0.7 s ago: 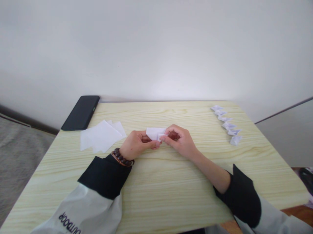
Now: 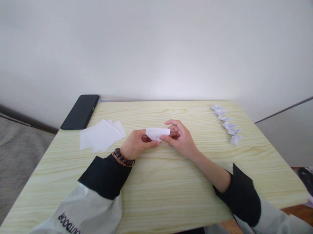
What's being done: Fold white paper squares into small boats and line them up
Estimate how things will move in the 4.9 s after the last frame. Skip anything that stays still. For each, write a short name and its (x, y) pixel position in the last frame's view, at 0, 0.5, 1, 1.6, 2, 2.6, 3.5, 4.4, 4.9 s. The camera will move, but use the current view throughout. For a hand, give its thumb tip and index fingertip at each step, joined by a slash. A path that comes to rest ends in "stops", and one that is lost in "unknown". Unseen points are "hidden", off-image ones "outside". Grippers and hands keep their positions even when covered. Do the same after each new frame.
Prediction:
folded white paper boat: (157, 134) (158, 131) (157, 131) (161, 127) (161, 127) (159, 128) (159, 141) (156, 139) (156, 139)
left hand: (161, 144)/(161, 137) (162, 138)/(159, 143) (161, 139)/(159, 139) (156, 132)/(152, 128) (157, 132)/(156, 132) (156, 130)/(154, 132) (158, 135)/(158, 139) (155, 131)/(156, 137) (156, 130)/(157, 136)
right hand: (161, 139)/(166, 125) (161, 138)/(170, 141) (160, 140)/(165, 143) (161, 138)/(161, 143) (161, 138)/(161, 142) (163, 135)/(163, 140) (162, 136)/(162, 134) (165, 136)/(158, 135) (165, 139)/(156, 137)

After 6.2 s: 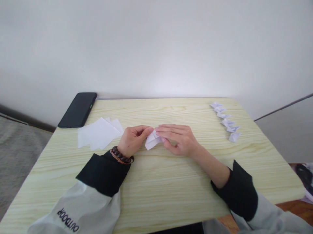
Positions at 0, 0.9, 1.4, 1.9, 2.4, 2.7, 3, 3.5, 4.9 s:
folded white paper boat: (153, 139) (155, 141) (158, 142) (157, 137) (157, 141) (157, 145) (155, 144) (163, 137) (159, 132)
left hand: (153, 129)/(154, 132) (154, 132)/(156, 135) (155, 133)/(157, 135) (158, 134)/(157, 137) (158, 136)/(157, 139) (158, 137)/(159, 140) (155, 134)/(155, 138) (160, 135)/(157, 136) (158, 140)/(156, 147)
right hand: (165, 139)/(157, 136) (161, 135)/(160, 138) (164, 135)/(162, 139) (164, 135)/(164, 139) (163, 136)/(165, 142) (161, 139)/(161, 143) (164, 139)/(165, 143) (163, 131)/(164, 134) (164, 140)/(161, 144)

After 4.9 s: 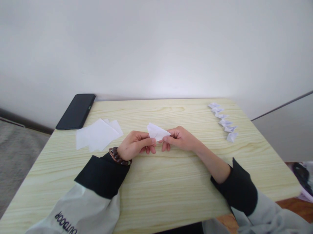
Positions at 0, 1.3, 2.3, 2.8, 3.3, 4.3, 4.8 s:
left hand: (157, 141)/(154, 148) (153, 136)/(155, 131) (154, 137)/(155, 136) (152, 135)/(151, 130) (147, 136)/(147, 132) (153, 137)/(153, 134) (154, 135)/(153, 137)
right hand: (163, 141)/(159, 145) (162, 134)/(159, 132) (170, 137)/(166, 138) (162, 131)/(161, 127) (156, 135)/(156, 127) (158, 132)/(157, 133) (159, 136)/(161, 141)

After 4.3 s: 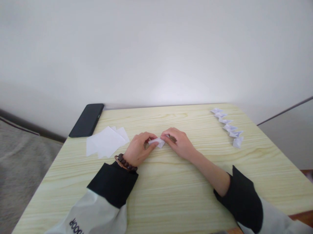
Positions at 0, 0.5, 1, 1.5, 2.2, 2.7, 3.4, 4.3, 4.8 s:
folded white paper boat: (159, 142) (160, 141) (161, 145) (162, 146) (161, 147) (162, 144) (161, 143) (160, 148) (161, 143)
left hand: (157, 143)/(157, 140) (158, 141)/(158, 143) (158, 144)/(160, 146) (156, 146)/(161, 146) (159, 147)/(161, 146) (157, 142)/(159, 142) (154, 141)/(157, 139) (160, 146)/(160, 146) (156, 144)/(160, 139)
right hand: (162, 138)/(161, 139) (163, 142)/(166, 147) (164, 145)/(169, 151) (166, 144)/(168, 152) (164, 145)/(172, 151) (169, 142)/(175, 149) (168, 141)/(174, 147) (162, 146)/(167, 151) (166, 140)/(167, 146)

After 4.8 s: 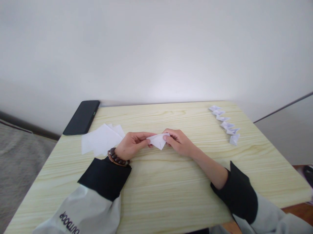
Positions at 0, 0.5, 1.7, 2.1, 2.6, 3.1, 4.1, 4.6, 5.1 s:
folded white paper boat: (158, 140) (157, 144) (152, 134) (157, 139) (157, 142) (155, 143) stops
left hand: (153, 142)/(157, 137) (155, 144)/(157, 142) (153, 137)/(152, 135) (156, 139)/(155, 135) (154, 141)/(152, 136) (151, 140)/(150, 141) (149, 141)/(151, 142) (147, 147)/(151, 144) (150, 142)/(149, 142)
right hand: (163, 137)/(164, 143) (160, 141)/(164, 143) (166, 130)/(166, 131) (163, 135)/(162, 128) (160, 136)/(158, 135) (158, 141)/(158, 139) (163, 141)/(159, 140) (165, 144)/(160, 143) (161, 143)/(161, 141)

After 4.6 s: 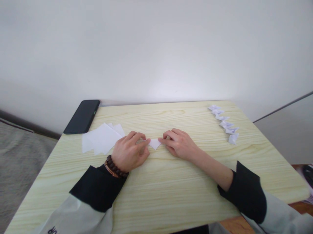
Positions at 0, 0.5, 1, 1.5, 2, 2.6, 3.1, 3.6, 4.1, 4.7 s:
folded white paper boat: (155, 143) (155, 143) (155, 136) (158, 141) (156, 141) (156, 141) (157, 135) (157, 132) (157, 139) (156, 135)
left hand: (147, 146)/(150, 143) (150, 141)/(148, 141) (152, 136)/(151, 135) (154, 140)/(156, 140) (147, 140)/(151, 139) (152, 137)/(152, 141) (149, 135)/(151, 138) (154, 138)/(153, 126) (156, 142)/(157, 141) (146, 140)/(154, 130)
right hand: (165, 143)/(159, 142) (160, 142)/(160, 140) (160, 135)/(162, 135) (159, 140)/(158, 140) (161, 139)/(161, 140) (160, 139)/(164, 140) (163, 137)/(162, 133) (164, 136)/(160, 133) (160, 142)/(160, 143) (164, 135)/(159, 130)

